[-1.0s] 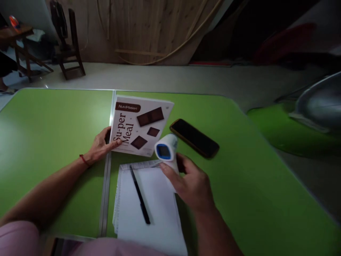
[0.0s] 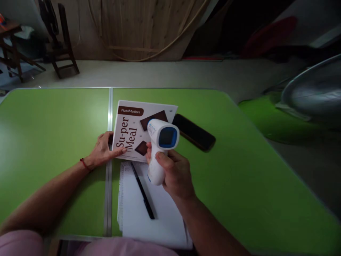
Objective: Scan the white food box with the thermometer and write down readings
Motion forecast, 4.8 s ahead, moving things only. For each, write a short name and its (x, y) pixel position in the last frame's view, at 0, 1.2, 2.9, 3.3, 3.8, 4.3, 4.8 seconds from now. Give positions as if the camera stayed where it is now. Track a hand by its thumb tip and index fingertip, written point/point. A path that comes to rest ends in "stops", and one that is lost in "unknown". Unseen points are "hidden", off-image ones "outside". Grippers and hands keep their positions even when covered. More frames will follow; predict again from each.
white Super Meal food box: (142, 131) hidden (149, 124) stops
white and blue infrared thermometer: (160, 146) (160, 148) (165, 168) stops
black pen: (142, 191) (142, 191) (165, 197) (162, 193) (160, 194) (163, 193) (163, 194)
right hand: (154, 152)/(147, 156) (154, 154)/(149, 158) (144, 184)/(137, 180) (137, 182)/(137, 182) stops

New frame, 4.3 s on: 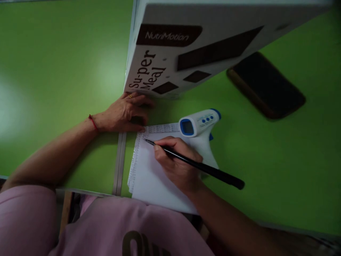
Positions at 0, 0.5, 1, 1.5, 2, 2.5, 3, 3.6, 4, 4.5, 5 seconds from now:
white Super Meal food box: (208, 46) (208, 46) (208, 46) (208, 46) (208, 46) (208, 46) (208, 46) (208, 46) (176, 33) (174, 60) (181, 58)
white and blue infrared thermometer: (201, 132) (201, 132) (201, 132) (201, 132) (201, 132) (201, 132) (201, 132) (201, 132) (195, 124) (271, 94) (229, 83)
black pen: (194, 163) (193, 163) (194, 163) (198, 164) (198, 163) (199, 163) (197, 163) (156, 149) (152, 150) stops
left hand: (145, 132)/(142, 126) (144, 131)/(143, 126) (147, 131)/(143, 126) (145, 130)/(142, 126) (144, 130)/(142, 126) (145, 130)/(142, 126) (145, 131)/(142, 126) (145, 112)/(135, 112) (138, 84)/(118, 33) (143, 91)/(136, 70) (144, 92)/(142, 68)
right hand: (155, 146)/(154, 146) (156, 146)/(154, 147) (157, 146)/(156, 146) (158, 146)/(158, 147) (161, 145)/(159, 147) (162, 144)/(160, 147) (159, 145)/(158, 147) (171, 140)/(155, 127) (187, 131)/(204, 116) (241, 114)/(207, 117) (209, 94)/(183, 108)

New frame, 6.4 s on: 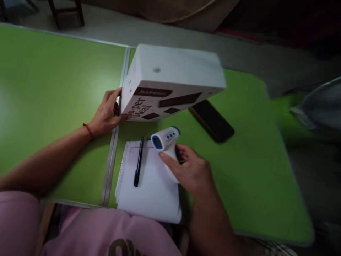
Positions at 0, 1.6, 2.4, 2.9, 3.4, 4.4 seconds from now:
white Super Meal food box: (168, 85) (162, 98) stops
black pen: (139, 162) (174, 172) (166, 172) (167, 171) (169, 170) (171, 170)
left hand: (131, 117)/(125, 90) (133, 145)/(126, 96) (134, 140)/(130, 96) (134, 143)/(125, 96) stops
right hand: (160, 152)/(169, 149) (140, 162)/(143, 161) (138, 161)/(139, 159) (138, 161)/(140, 160) (140, 160)/(141, 159) (142, 159)/(143, 159)

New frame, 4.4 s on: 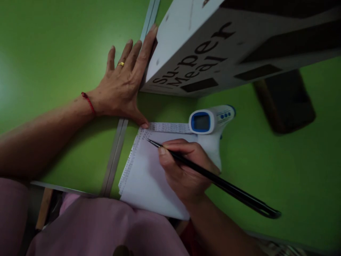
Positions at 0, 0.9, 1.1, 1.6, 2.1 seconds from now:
black pen: (213, 177) (219, 177) (218, 178) (222, 179) (215, 177)

